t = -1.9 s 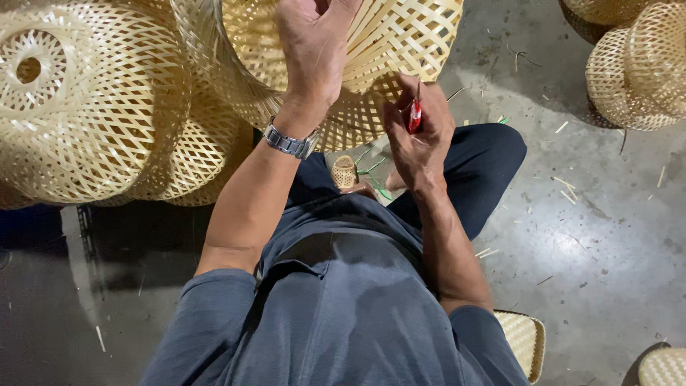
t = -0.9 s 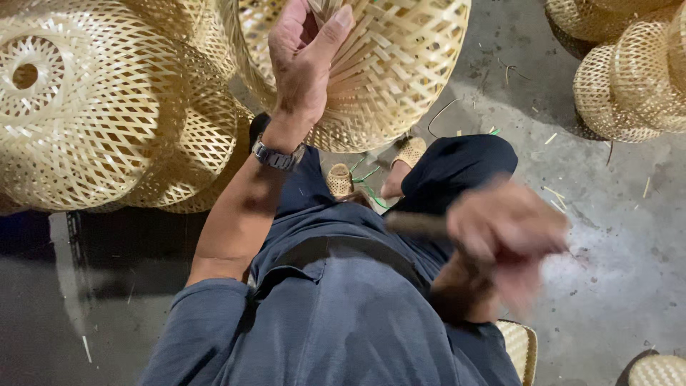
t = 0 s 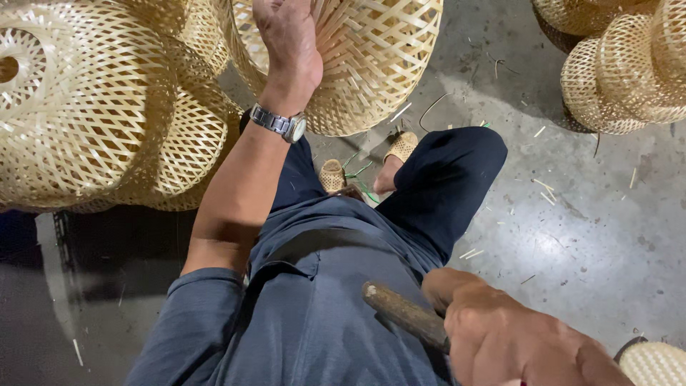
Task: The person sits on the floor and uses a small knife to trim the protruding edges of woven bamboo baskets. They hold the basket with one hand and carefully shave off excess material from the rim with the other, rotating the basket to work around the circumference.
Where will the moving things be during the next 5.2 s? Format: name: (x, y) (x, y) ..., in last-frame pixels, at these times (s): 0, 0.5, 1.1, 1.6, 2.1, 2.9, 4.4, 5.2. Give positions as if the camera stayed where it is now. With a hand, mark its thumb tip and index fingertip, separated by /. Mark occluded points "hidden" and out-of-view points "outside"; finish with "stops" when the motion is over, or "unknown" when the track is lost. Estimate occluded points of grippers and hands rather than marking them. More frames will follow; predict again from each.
round woven bamboo basket: (332, 38) (325, 34) (300, 18) (293, 20) (293, 38) (285, 39) (330, 49) (343, 54)
small knife with red band and wooden handle: (437, 330) (440, 330) (439, 333) (441, 336) (416, 114) hidden hidden hidden
left hand: outside outside outside/(323, 8) (355, 5)/outside (360, 34)/(339, 27) (359, 41)/(339, 29) (318, 62)/(308, 38) (299, 58)/(300, 42)
right hand: outside (554, 367)/(563, 382) (571, 375)/outside (584, 378)/outside (400, 98)/(434, 54) (404, 88)/(416, 52) (446, 72)/(451, 42) (438, 103)/(446, 52)

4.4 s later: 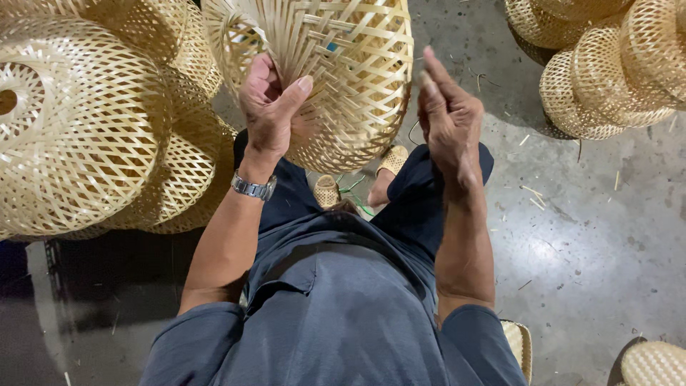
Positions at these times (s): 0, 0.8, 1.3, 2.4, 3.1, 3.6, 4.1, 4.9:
round woven bamboo basket: (316, 66) (330, 71) (330, 75) (334, 78) (313, 67) (400, 55) (340, 47) (305, 76)
small knife with red band and wooden handle: hidden hidden (409, 132) (404, 170) (376, 187) (381, 195) (437, 124) (409, 139)
left hand: (305, 79)/(296, 57) (287, 75)/(288, 60) (283, 76)/(286, 66) (324, 57)/(322, 59) (339, 44)/(333, 34) (336, 78)/(347, 57) (230, 135)/(205, 87) (217, 152)/(201, 125)
right hand: (427, 84)/(429, 56) (419, 112)/(425, 66) (395, 115)/(399, 78) (412, 130)/(403, 140) (371, 161)/(367, 163) (391, 138)/(367, 135) (425, 118)/(423, 111) (394, 129)/(395, 128)

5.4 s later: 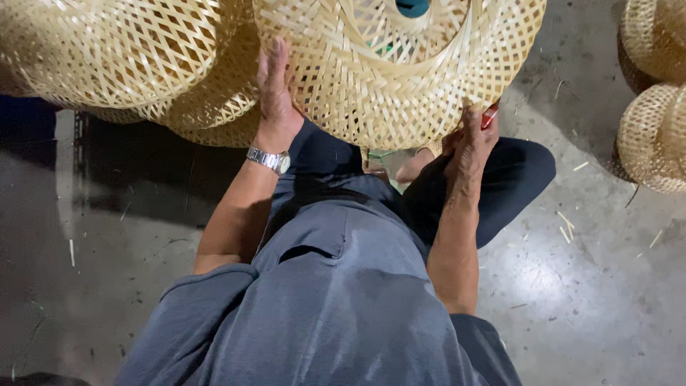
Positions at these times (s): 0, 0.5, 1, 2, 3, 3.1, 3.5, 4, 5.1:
round woven bamboo basket: (399, 32) (399, 42) (397, 27) (385, 22) (371, 24) (369, 26) (367, 20) (382, 19) (380, 63)
small knife with red band and wooden handle: (485, 122) (484, 125) (483, 135) (471, 148) (533, 173) (537, 175) (523, 142) (525, 130) hidden
left hand: (278, 55)/(270, 41) (272, 41)/(284, 19) (265, 35)/(277, 20) (257, 57)/(264, 21) (250, 67)/(267, 36) (246, 66)/(266, 35) (241, 62)/(267, 35) (241, 63)/(262, 31) (265, 64)/(284, 44)
right hand: (475, 105)/(472, 103) (494, 104)/(483, 109) (509, 113)/(499, 104) (497, 92)/(545, 63) (619, 142)/(645, 123) (628, 149)/(655, 131) (511, 122)/(566, 93) (503, 104)/(573, 67) (488, 124)/(471, 118)

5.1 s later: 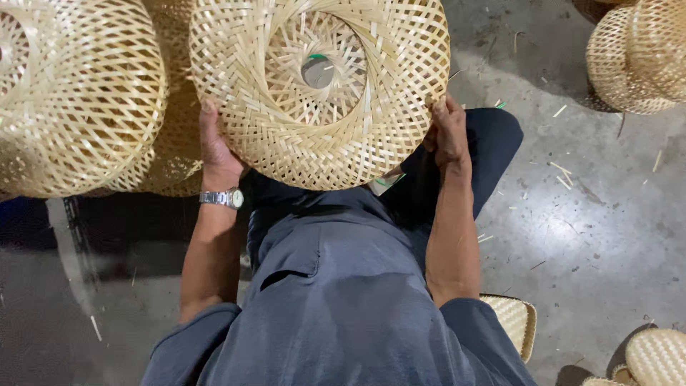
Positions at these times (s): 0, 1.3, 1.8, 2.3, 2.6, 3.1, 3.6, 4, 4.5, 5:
round woven bamboo basket: (319, 73) (316, 68) (317, 68) (321, 70) (323, 66) (322, 65) (324, 66) (327, 64) (318, 52) (313, 55)
small knife with red band and wooden handle: hidden (454, 137) (462, 133) (464, 135) (468, 131) (473, 123) (470, 119) (486, 109) (501, 127) (414, 131)
left hand: (206, 105)/(225, 79) (363, 121)/(316, 51) (361, 132)/(323, 54) (362, 136)/(327, 63) (364, 139)/(330, 61) (360, 138)/(328, 57) (365, 148)/(331, 62) (356, 150)/(327, 79) (356, 129)/(313, 57) (362, 110)/(311, 53)
right hand: (442, 102)/(427, 100) (436, 104)/(436, 79) (400, 119)/(401, 65) (397, 115)/(390, 84) (450, 75)/(442, 74) (410, 121)/(418, 61) (398, 118)/(391, 68) (431, 71)/(431, 46) (502, 73)/(520, 48) (393, 120)/(416, 67)

